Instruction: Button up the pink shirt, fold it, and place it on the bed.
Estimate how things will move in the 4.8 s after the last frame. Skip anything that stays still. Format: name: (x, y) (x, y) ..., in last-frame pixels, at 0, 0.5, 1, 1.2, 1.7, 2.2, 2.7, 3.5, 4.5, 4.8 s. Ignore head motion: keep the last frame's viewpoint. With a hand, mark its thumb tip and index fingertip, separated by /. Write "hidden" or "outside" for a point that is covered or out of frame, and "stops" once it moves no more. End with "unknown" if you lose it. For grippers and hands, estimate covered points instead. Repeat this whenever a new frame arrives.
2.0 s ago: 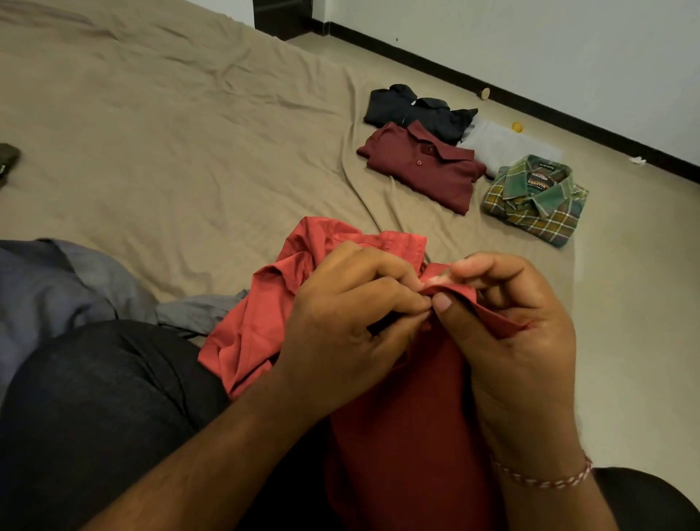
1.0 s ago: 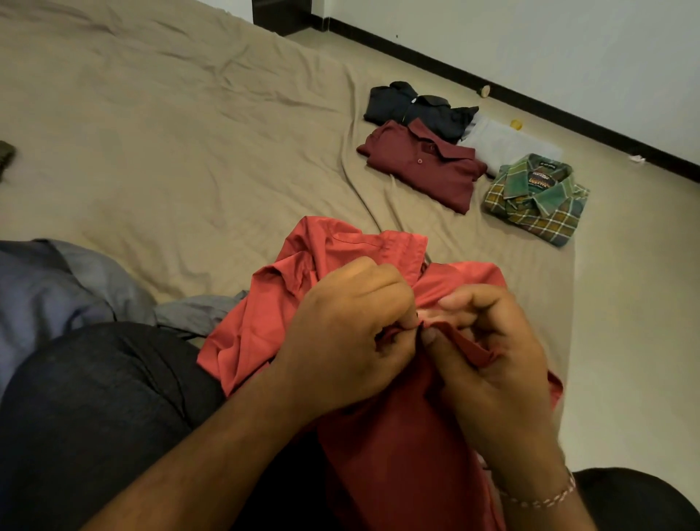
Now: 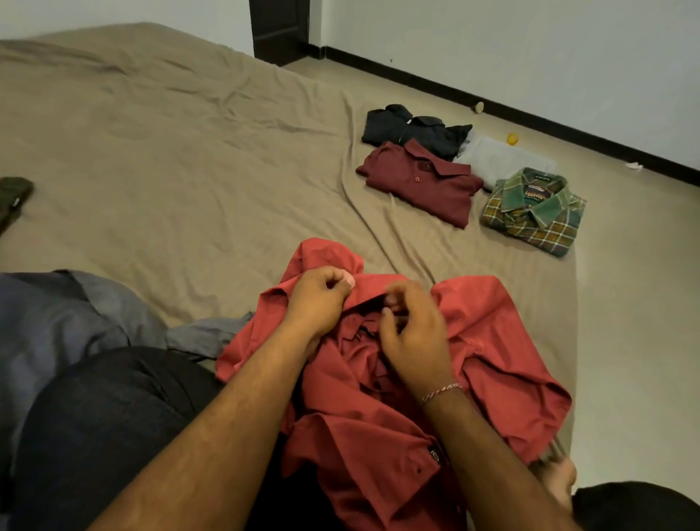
pink button-up shirt: (366, 394) (378, 389) (377, 395) (382, 394) (388, 400) (397, 400) (388, 404) (390, 397) (405, 405) (394, 384)
left hand: (350, 280)/(356, 288) (376, 278)/(369, 275) (370, 290)/(364, 312) (356, 295)/(379, 280) (360, 312)/(395, 285) (357, 303)/(388, 280) (368, 315)/(385, 299) (369, 309)/(387, 287) (417, 325)/(437, 298) (382, 278)/(373, 293)
right hand: (387, 316)/(384, 296) (415, 267)/(410, 279) (404, 310)/(429, 301) (420, 305)/(438, 303) (438, 313)/(441, 310) (459, 303)/(451, 309) (447, 315)/(437, 304) (449, 305)/(444, 301) (454, 305)/(450, 292) (430, 309)/(435, 269)

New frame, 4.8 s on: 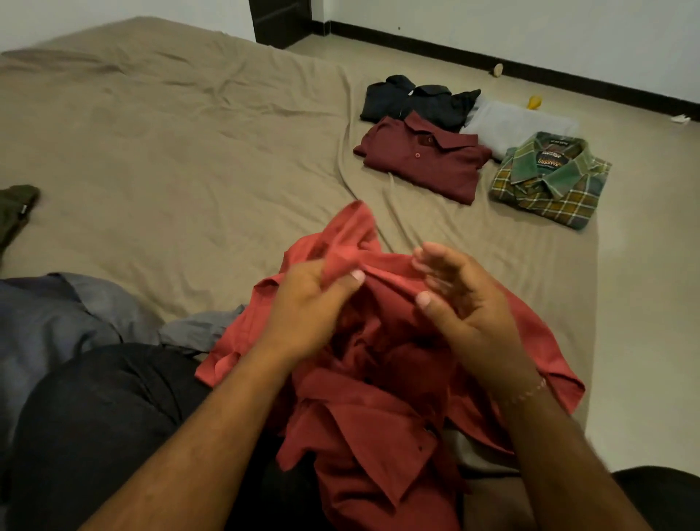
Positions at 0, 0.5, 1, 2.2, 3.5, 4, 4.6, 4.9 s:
pink button-up shirt: (377, 378) (339, 334) (292, 328) (338, 28) (355, 276) outside (351, 260) (342, 258)
left hand: (360, 267)/(355, 283) (246, 224)/(248, 208) (251, 241)/(268, 220) outside (254, 172)/(253, 167) outside (229, 328)/(198, 308) (278, 258)/(269, 226)
right hand: (415, 297)/(422, 253) (519, 261)/(513, 260) (334, 213)/(326, 167) outside (477, 195)/(459, 193) outside (510, 389)/(498, 362) (373, 289)/(379, 268)

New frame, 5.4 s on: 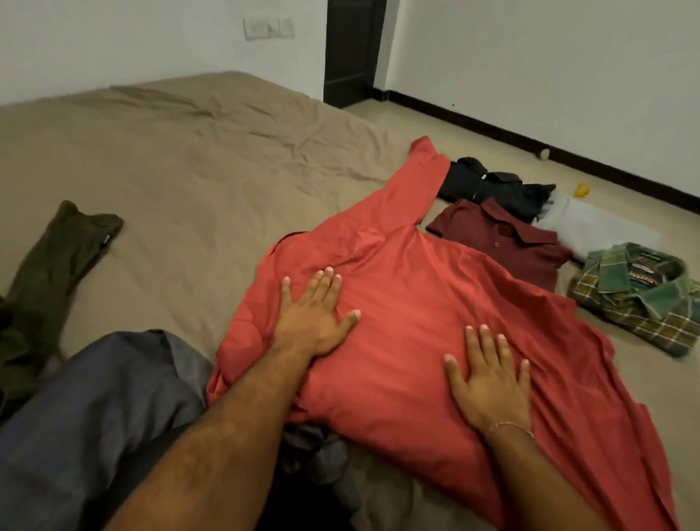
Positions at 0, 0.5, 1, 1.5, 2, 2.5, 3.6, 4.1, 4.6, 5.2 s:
pink button-up shirt: (410, 334) (431, 351) (444, 367) (445, 333) (449, 314) (442, 313) (417, 304) (435, 316) (430, 311) (445, 313)
left hand: (357, 308)/(336, 273) (315, 318)/(302, 279) (347, 416)/(372, 386) (283, 278)/(292, 278) (350, 271)/(331, 250) (300, 311)/(271, 290) (330, 291)/(318, 267) (317, 291)/(316, 268) (314, 277)/(305, 269) (344, 338)/(359, 297)
right hand: (451, 355)/(473, 327) (573, 412)/(604, 390) (469, 528)/(454, 451) (619, 477)/(604, 468) (589, 380)/(601, 383) (430, 387)/(434, 353) (497, 360)/(514, 373) (475, 462)/(478, 411) (593, 372)/(588, 357) (497, 426)/(492, 370)

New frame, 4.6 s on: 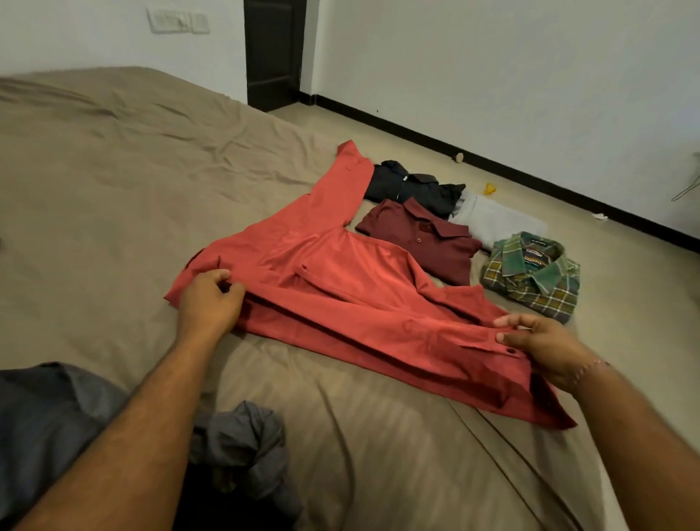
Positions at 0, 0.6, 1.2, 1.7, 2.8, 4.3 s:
pink button-up shirt: (361, 307) (375, 307) (369, 302) (376, 357) (412, 380) (361, 367)
left hand: (241, 284)/(232, 277) (278, 343)/(292, 301) (210, 323)/(237, 300) (172, 360)/(216, 329) (357, 275)/(365, 268) (457, 405)/(444, 361)
right hand: (500, 345)/(496, 332) (426, 405)/(420, 355) (483, 379)/(462, 340) (518, 452)/(484, 400) (505, 344)/(510, 344) (482, 415)/(479, 379)

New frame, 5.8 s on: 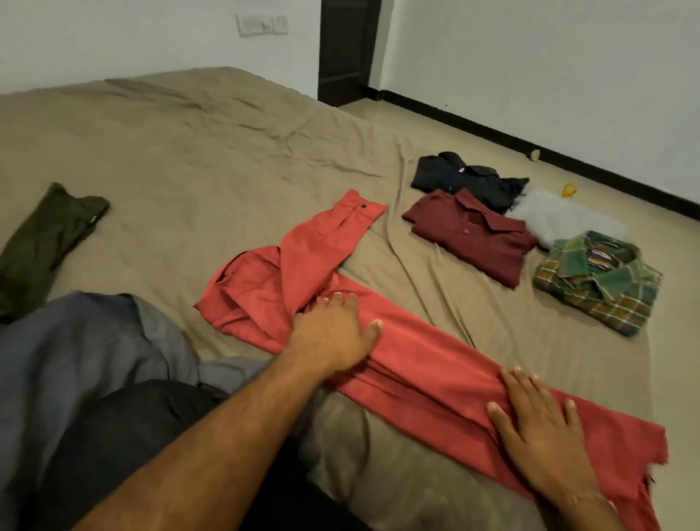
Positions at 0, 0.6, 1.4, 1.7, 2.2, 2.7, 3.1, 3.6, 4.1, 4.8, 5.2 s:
pink button-up shirt: (405, 361) (348, 346) (380, 331) (389, 346) (402, 370) (396, 360) (392, 356) (410, 371) (402, 355) (381, 348) (385, 352)
left hand: (379, 322)/(350, 306) (364, 300)/(352, 267) (378, 301)/(370, 293) (380, 327)/(368, 301) (390, 331)/(380, 331) (369, 324)/(353, 283) (473, 418)/(483, 361) outside/(600, 436) (555, 425)/(537, 396) (556, 467)/(523, 391) (499, 413)/(520, 399)
right hand: (496, 402)/(504, 371) (344, 234)/(348, 223) (546, 299)/(569, 290) (578, 401)/(594, 375) (585, 413)/(584, 412) (607, 411)/(610, 422) (589, 426)/(616, 411) (611, 430)/(598, 431) (627, 380)/(563, 377) (525, 392)/(539, 383) (548, 389)/(527, 381)

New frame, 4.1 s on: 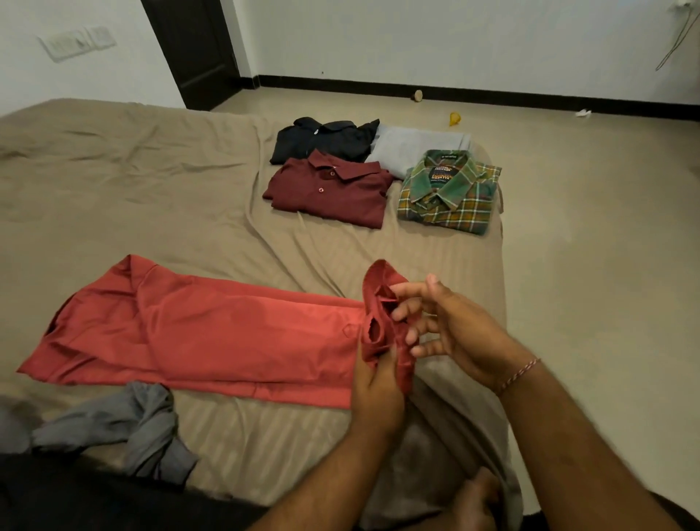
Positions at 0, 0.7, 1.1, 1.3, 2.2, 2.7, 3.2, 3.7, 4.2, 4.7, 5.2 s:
pink button-up shirt: (230, 334) (221, 335) (226, 337) (276, 340) (228, 332) (193, 323) (125, 246) (171, 319) (193, 310) (163, 246) (225, 164)
left hand: (396, 339)/(388, 319) (397, 376)/(372, 320) (353, 349)/(370, 328) (377, 349)/(383, 314) (270, 321)/(280, 312) (159, 306)/(151, 279) (121, 260)/(162, 253) (177, 315)/(181, 284) (160, 301)/(173, 298) (139, 247)/(148, 235) (192, 154)/(180, 145)
right hand: (428, 275)/(393, 294) (378, 320)/(397, 306) (392, 309)/(375, 309) (406, 300)/(405, 298) (353, 313)/(337, 311) (225, 323)/(238, 320) (138, 285)/(133, 267) (164, 368)/(173, 348) (177, 370)/(169, 313) (194, 333)/(176, 259) (244, 197)/(234, 167)

